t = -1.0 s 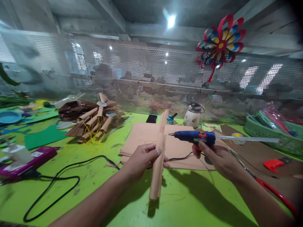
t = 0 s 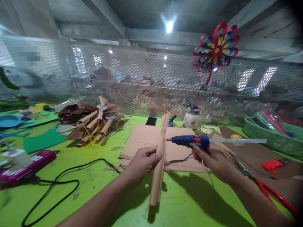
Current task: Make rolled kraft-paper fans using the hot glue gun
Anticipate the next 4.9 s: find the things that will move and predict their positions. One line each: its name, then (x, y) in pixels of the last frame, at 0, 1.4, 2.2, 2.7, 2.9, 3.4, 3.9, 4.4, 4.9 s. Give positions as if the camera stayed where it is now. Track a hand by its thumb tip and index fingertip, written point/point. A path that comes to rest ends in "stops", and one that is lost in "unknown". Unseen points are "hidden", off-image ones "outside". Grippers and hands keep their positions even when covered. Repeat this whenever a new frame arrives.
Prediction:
blue hot glue gun: (191, 141) (194, 139) (193, 141) (193, 140) (195, 137) (193, 138) (191, 142) (190, 142) (188, 151)
left hand: (165, 154)/(165, 158) (165, 155)/(166, 158) (163, 154)/(164, 159) (163, 154)/(163, 158) (163, 154)/(164, 158) (164, 154)/(164, 158) (163, 153)/(162, 158) (161, 153)/(161, 158) (161, 152)/(161, 153)
right hand: (194, 148)/(199, 161) (196, 143)/(196, 158) (196, 145)/(197, 162) (196, 145)/(198, 161) (197, 142)/(198, 157) (195, 143)/(196, 158) (194, 146)/(191, 158) (193, 147)/(197, 162) (192, 155)/(201, 171)

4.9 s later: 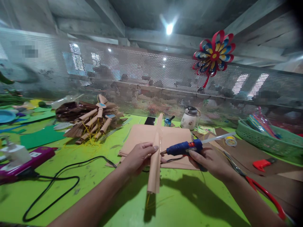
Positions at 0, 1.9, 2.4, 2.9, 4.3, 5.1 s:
blue hot glue gun: (186, 148) (187, 163) (191, 168) (193, 170) (192, 169) (191, 165)
left hand: (161, 149)/(161, 150) (160, 149)/(157, 150) (157, 147)/(157, 147) stops
right hand: (189, 152)/(197, 167) (192, 171)/(198, 180) (195, 178)/(201, 186) (199, 180)/(200, 187) (198, 177)/(201, 186) (196, 173)/(196, 184)

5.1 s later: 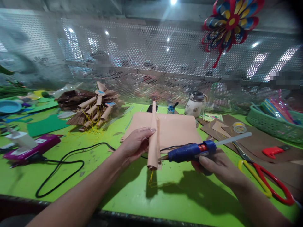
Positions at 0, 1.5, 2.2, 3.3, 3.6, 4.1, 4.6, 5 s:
blue hot glue gun: (193, 152) (191, 156) (190, 149) (192, 147) (192, 143) (193, 138) (191, 138) (191, 148)
rolled kraft-paper fan: (154, 134) (154, 134) (154, 135) (156, 137) (157, 139) (159, 142) (161, 145) (158, 142)
left hand: (156, 133)/(157, 133) (155, 133)/(157, 132) (156, 133)/(157, 133) (160, 135)/(157, 137) (162, 137)/(161, 139) (165, 139)/(163, 141) (168, 142)/(163, 145) (165, 140)/(161, 142)
right hand: (198, 160)/(198, 171) (198, 161)/(196, 174) (196, 155)/(194, 168) (197, 155)/(198, 165) (196, 150)/(198, 160) (195, 145)/(200, 155) (194, 144)/(200, 154) (197, 155)/(200, 164)

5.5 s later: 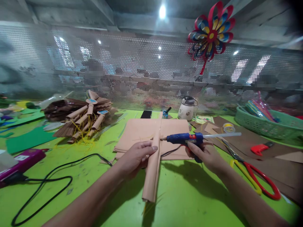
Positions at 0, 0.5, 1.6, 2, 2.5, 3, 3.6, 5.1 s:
blue hot glue gun: (186, 139) (185, 142) (184, 149) (183, 156) (184, 146) (186, 154) (169, 120) (166, 131)
rolled kraft-paper fan: (154, 153) (154, 153) (152, 151) (150, 148) (152, 149) (148, 144) (143, 138) (170, 188)
left hand: (160, 150)/(156, 152) (160, 150)/(158, 151) (157, 147)/(155, 149) (156, 145)/(150, 149) (157, 146)/(155, 148) (150, 140)/(149, 142) (147, 137)/(147, 140) (174, 199)/(170, 200)
right hand: (188, 145)/(193, 157) (188, 148)/(191, 161) (189, 156)/(192, 167) (188, 162)/(192, 172) (187, 152)/(189, 164) (192, 159)/(189, 170) (171, 124)/(172, 121) (193, 182)/(188, 182)

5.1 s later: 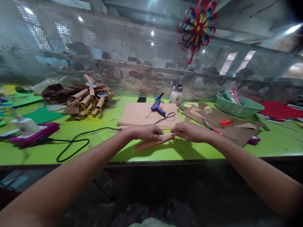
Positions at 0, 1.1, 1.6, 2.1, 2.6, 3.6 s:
rolled kraft-paper fan: (160, 139) (151, 119) (159, 137) (164, 140) (163, 140) (162, 141)
left hand: (162, 142)/(160, 144) (143, 104)/(141, 110) (156, 140)/(155, 142) (162, 141)/(161, 143) (164, 140)/(161, 143) (162, 142)/(161, 142)
right hand: (174, 134)/(172, 136) (181, 132)/(180, 135) (168, 135)/(161, 132) (181, 137)/(177, 133) (170, 139)/(167, 139) (168, 141)/(165, 141)

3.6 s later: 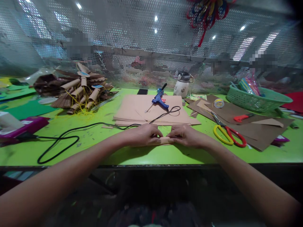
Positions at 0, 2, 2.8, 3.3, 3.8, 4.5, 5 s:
rolled kraft-paper fan: (163, 141) (160, 145) stops
left hand: (162, 142)/(162, 142) (152, 143)/(155, 143) (155, 161)/(156, 144) (158, 165)/(155, 144) (160, 167)/(155, 144) (159, 166)/(156, 143) (157, 166)/(155, 144)
right hand: (170, 141)/(167, 140) (173, 145)/(167, 144) (173, 147)/(168, 147) stops

